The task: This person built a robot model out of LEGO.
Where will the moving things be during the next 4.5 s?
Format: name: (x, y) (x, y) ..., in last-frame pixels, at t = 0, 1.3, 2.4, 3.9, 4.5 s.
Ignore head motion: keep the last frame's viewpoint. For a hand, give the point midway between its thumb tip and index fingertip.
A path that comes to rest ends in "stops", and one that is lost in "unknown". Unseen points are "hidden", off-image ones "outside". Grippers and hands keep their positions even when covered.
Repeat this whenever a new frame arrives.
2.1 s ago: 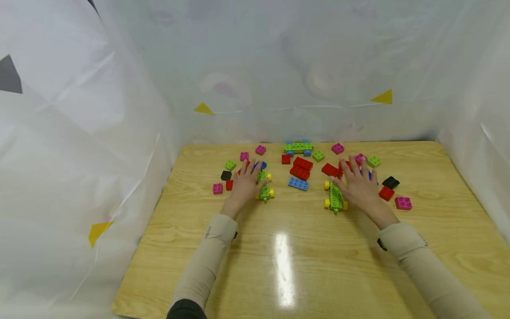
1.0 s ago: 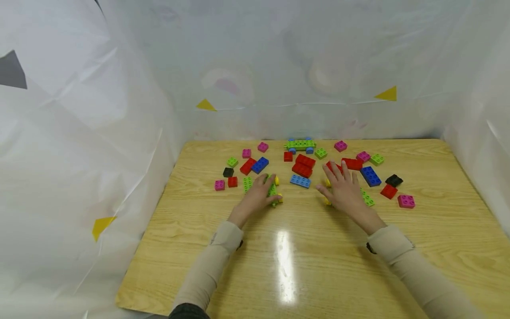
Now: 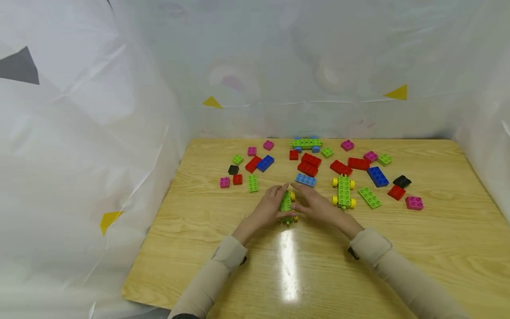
green LEGO car base with yellow wheels: (287, 205) (287, 212) (296, 217) (297, 219) (296, 221)
pink square LEGO brick: (225, 183) (225, 183) (227, 184) (290, 204) (295, 208)
left hand: (293, 197) (229, 180) (229, 184) (293, 204) (299, 209)
right hand: (294, 195) (293, 211) (302, 217) stops

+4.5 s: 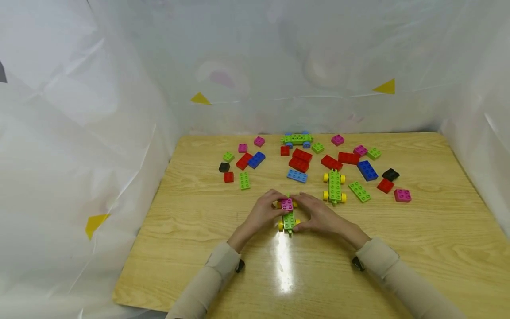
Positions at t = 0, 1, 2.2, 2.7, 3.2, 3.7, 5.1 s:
left hand: (290, 205) (292, 204) (294, 203) (294, 203) (293, 204) (294, 204) (247, 180)

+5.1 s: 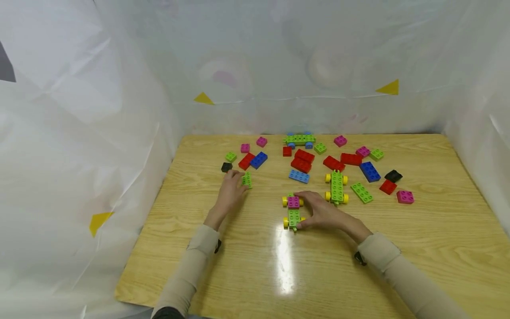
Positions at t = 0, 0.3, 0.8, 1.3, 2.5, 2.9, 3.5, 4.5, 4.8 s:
long green LEGO plate: (247, 180) (247, 180) (248, 180) (251, 182) (285, 195) (292, 199) stops
left hand: (250, 180) (247, 179) (252, 181) (257, 182) (290, 195) (297, 200) stops

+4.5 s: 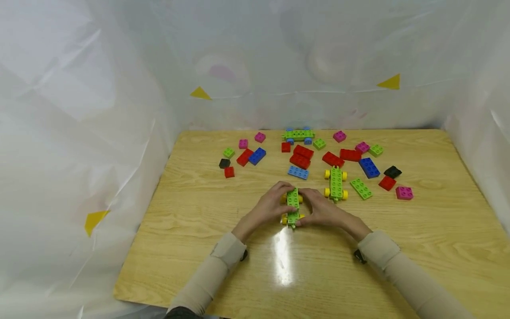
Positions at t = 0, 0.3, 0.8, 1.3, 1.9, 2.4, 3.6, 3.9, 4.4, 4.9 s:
red square LEGO brick: (229, 172) (229, 172) (229, 172) (229, 172) (230, 173) (230, 173) (241, 173) (243, 174) (274, 178) (292, 190)
left hand: (299, 199) (298, 200) (299, 200) (298, 199) (248, 176) (232, 171) (245, 173) (248, 172) (279, 176) (297, 189)

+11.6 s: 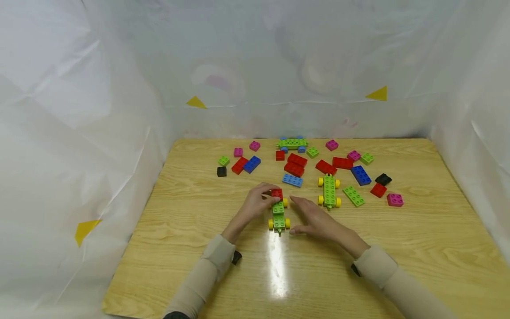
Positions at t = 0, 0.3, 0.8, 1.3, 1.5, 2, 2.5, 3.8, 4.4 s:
green LEGO car base with yellow wheels: (279, 217) (269, 211) (254, 201) (245, 196) (241, 194) (235, 191) stops
long green LEGO plate: (277, 206) (267, 201) (252, 192) (242, 186) (239, 184) (233, 180) stops
red square LEGO brick: (277, 193) (266, 188) (250, 180) (239, 174) (236, 172) (230, 170) stops
green LEGO car base with yellow wheels: (329, 191) (329, 191) (329, 191) (329, 191) (329, 191) (329, 191) (329, 191) (323, 207) (322, 210)
left hand: (282, 193) (271, 188) (255, 180) (244, 174) (241, 172) (235, 168) (233, 166) (313, 204) (324, 210)
right hand: (293, 213) (294, 217) (296, 213) (311, 204) (318, 199) (331, 191) (333, 190) (328, 208) (327, 211)

